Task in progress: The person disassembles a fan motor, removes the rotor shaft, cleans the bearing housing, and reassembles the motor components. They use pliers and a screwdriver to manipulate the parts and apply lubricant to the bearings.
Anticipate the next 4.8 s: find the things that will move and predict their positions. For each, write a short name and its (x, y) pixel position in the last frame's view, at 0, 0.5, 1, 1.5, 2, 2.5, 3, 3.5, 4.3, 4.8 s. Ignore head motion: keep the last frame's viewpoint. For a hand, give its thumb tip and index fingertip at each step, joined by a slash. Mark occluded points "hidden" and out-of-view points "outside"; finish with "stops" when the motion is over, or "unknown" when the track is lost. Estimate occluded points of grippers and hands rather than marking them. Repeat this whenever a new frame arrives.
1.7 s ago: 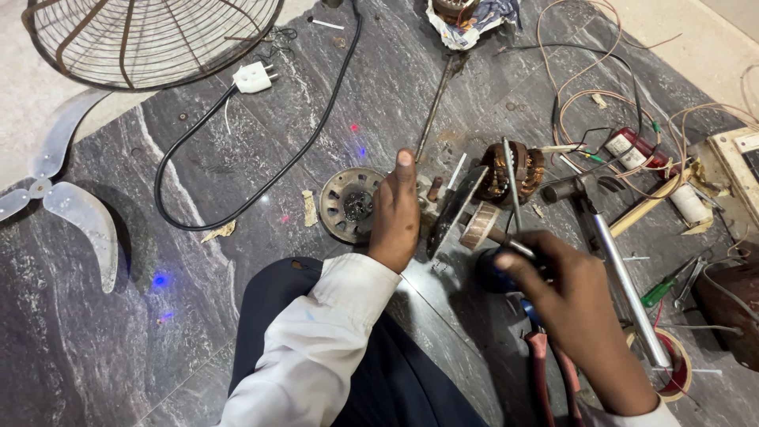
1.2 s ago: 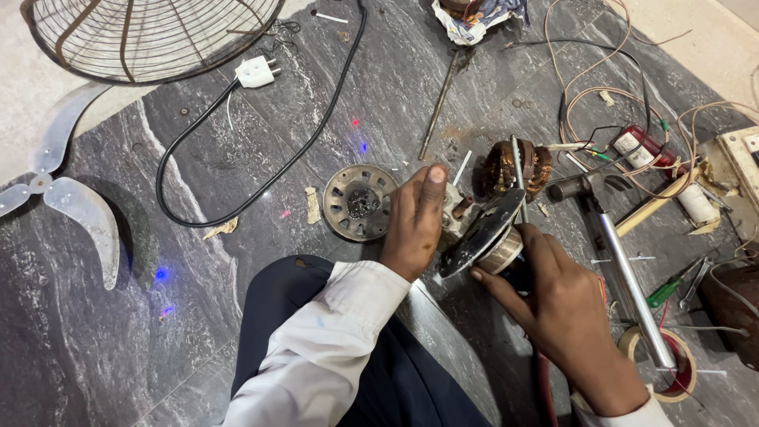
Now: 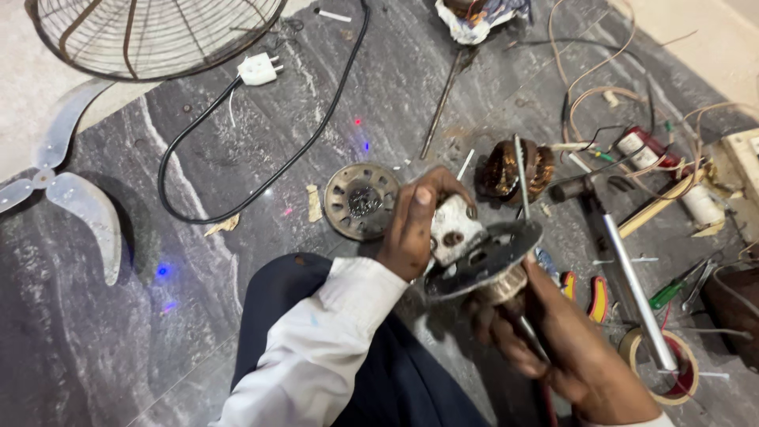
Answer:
metal rotor with shaft: (505, 285) (484, 246) (482, 240) (482, 240) (482, 257) (459, 270) (526, 212) (448, 164) (441, 158) (440, 156)
motor end cover with gearbox: (474, 251) (455, 218) (451, 213) (452, 214) (300, 126) (294, 149) (296, 157) stops
left hand: (425, 190)/(464, 208) (398, 162)/(406, 181) (394, 159)/(404, 181) (395, 158)/(409, 181) (232, 145)/(269, 124) (253, 158)/(275, 145) (443, 163)/(446, 131) (448, 154)/(470, 158) (425, 137)/(470, 167) (427, 138)/(467, 163)
right hand: (516, 272)/(480, 293) (526, 270)/(520, 291) (534, 266)/(512, 283) (533, 278)/(517, 280) (527, 283)/(519, 294) (493, 291)/(482, 308) (547, 261)/(522, 252) (632, 174)/(626, 171) (525, 95)/(539, 92) (527, 91)/(525, 83)

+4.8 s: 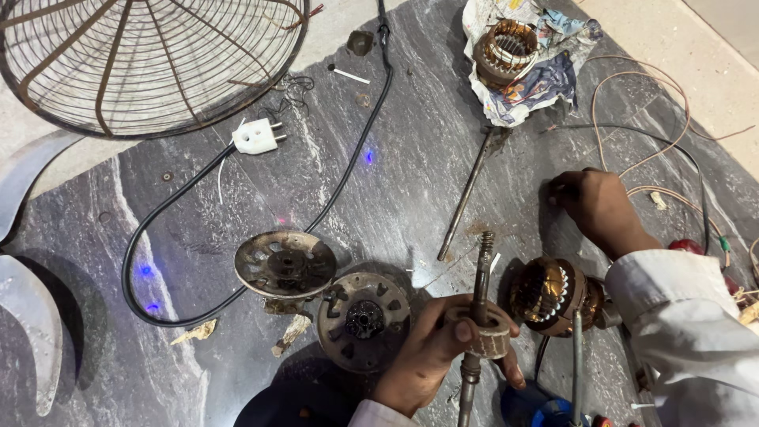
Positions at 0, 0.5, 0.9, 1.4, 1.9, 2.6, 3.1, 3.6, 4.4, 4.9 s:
metal rotor with shaft: (479, 331) (493, 342) (501, 358) (500, 364) (508, 376) (509, 386) (508, 387) (514, 394) (481, 335) (344, 298)
left hand: (468, 318)/(509, 332) (483, 330)/(506, 315) (486, 343)/(520, 344) (476, 342)/(514, 347) (497, 357)/(509, 364) (495, 376)/(523, 374) (495, 379)/(520, 376) (511, 390)/(528, 383) (468, 327)/(511, 333) (280, 300)/(371, 261)
right hand: (557, 197)/(555, 186) (554, 199)/(561, 195) (553, 244)/(542, 233) (565, 282)/(554, 267) (568, 287)/(555, 266) (567, 316)/(555, 277) (577, 301)/(558, 288) (579, 322)/(559, 304) (590, 336)/(588, 308) (453, 391)/(458, 357)

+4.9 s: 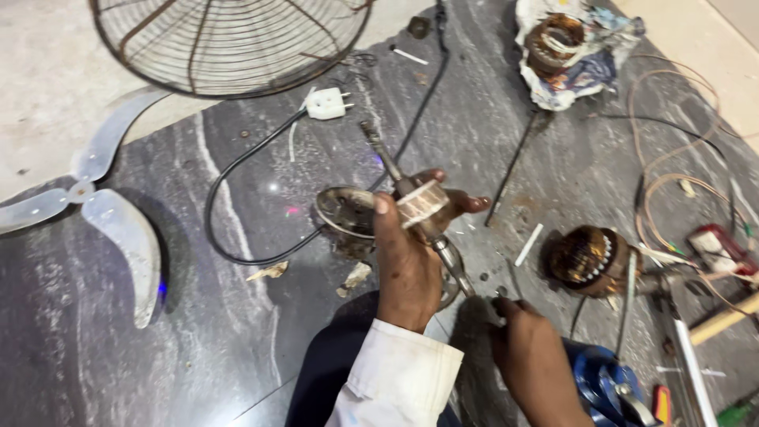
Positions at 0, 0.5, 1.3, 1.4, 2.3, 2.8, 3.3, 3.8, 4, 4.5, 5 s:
metal rotor with shaft: (421, 206) (277, 213) (148, 274) (147, 271) (71, 327) (74, 322) (82, 314) (91, 312) (98, 309) (89, 315) (170, 221)
small thin washer: (190, 166) (190, 166) (190, 166) (190, 166) hidden hidden hidden hidden hidden hidden (346, 146)
left hand: (373, 200)/(441, 181) (235, 245)/(285, 181) (94, 307)/(146, 241) (96, 298)/(149, 230) (8, 369)/(78, 290) (10, 359)/(78, 294) (20, 339)/(90, 282) (33, 336)/(95, 283) (40, 334)/(102, 279) (17, 349)/(93, 273) (136, 252)/(170, 177)
right hand: (493, 327)/(498, 298) (401, 218)/(399, 197) (209, 142)/(199, 142) (205, 149)/(203, 146) (134, 193)/(131, 182) (131, 185)/(137, 194) (144, 178)/(140, 187) (139, 182)/(139, 192) (134, 184)/(137, 193) (133, 187)/(137, 192) (326, 164)/(322, 148)

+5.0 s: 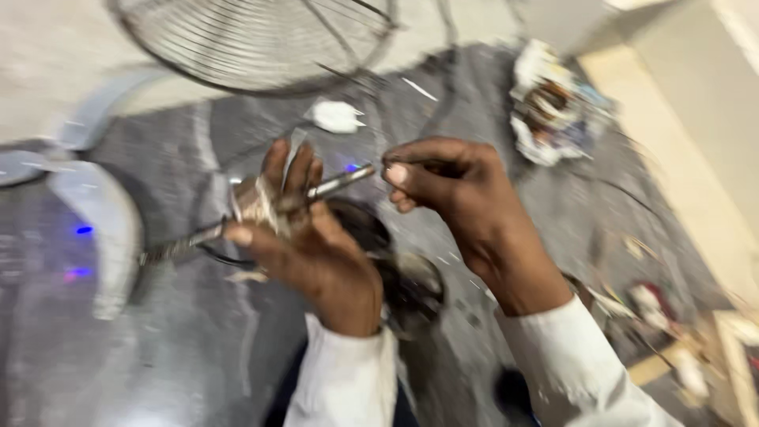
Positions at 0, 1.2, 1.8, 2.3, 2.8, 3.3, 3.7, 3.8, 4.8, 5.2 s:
metal rotor with shaft: (261, 211) (594, 393) (569, 381) (581, 385) (580, 390) (607, 409) (623, 420) (627, 423) (601, 405) outside
small thin washer: (384, 164) outside outside outside outside outside outside outside hidden hidden
left hand: (239, 237)/(257, 169) (561, 373)/(640, 388) (534, 356)/(617, 373) (547, 363)/(629, 376) (552, 365)/(627, 379) (577, 381)/(649, 395) (598, 397)/(649, 401) (602, 398)/(650, 401) (572, 375)/(666, 416) (601, 409)/outside
right hand: (403, 181)/(395, 165) outside outside outside outside outside outside outside outside outside

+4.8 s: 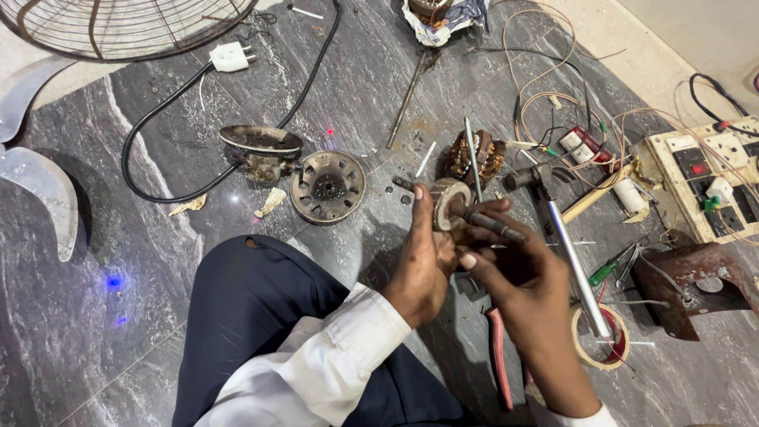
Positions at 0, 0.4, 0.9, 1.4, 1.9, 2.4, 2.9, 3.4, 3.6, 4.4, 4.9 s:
metal rotor with shaft: (451, 205) (486, 226) (512, 233) (627, 249) (560, 282) (450, 302) (430, 303) (434, 296) stops
motor end cover with gearbox: (261, 148) (261, 148) (261, 148) (261, 148) (261, 148) (274, 155) (313, 158) (335, 166) stops
round slotted motor end cover: (327, 187) (327, 187) (327, 187) (327, 187) (327, 187) (334, 185) (348, 201) (361, 225) (376, 239) (407, 232) (406, 231)
left hand: (417, 185)/(503, 200) (451, 208)/(510, 218) (470, 219)/(529, 222) (503, 226)/(470, 260) (306, 211)/(303, 208) (317, 203)/(304, 185) (344, 210)/(331, 193) (348, 226)/(338, 218) (358, 238)/(359, 229) (392, 238)/(392, 230) (397, 236)/(397, 217)
right hand: (472, 259)/(484, 217) (472, 254)/(503, 214) (489, 256)/(525, 204) (638, 267)/(615, 249) (597, 291)/(540, 270) (448, 311)/(452, 301) (436, 291)/(429, 297) (445, 283)/(437, 296) (443, 280)/(427, 309) (448, 271)/(427, 310) (451, 272)/(429, 305)

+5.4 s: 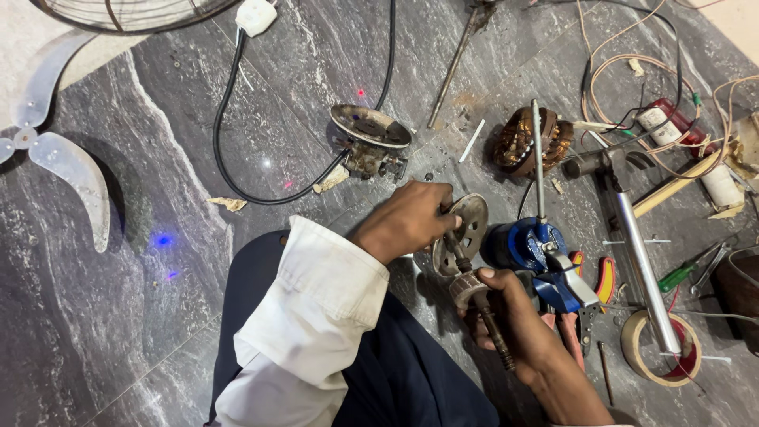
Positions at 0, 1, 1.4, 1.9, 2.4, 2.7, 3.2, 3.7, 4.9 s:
left hand: (459, 221)/(445, 205) (445, 215)/(437, 198) (426, 217)/(426, 199) (427, 221)/(418, 215) (431, 215)/(420, 200) stops

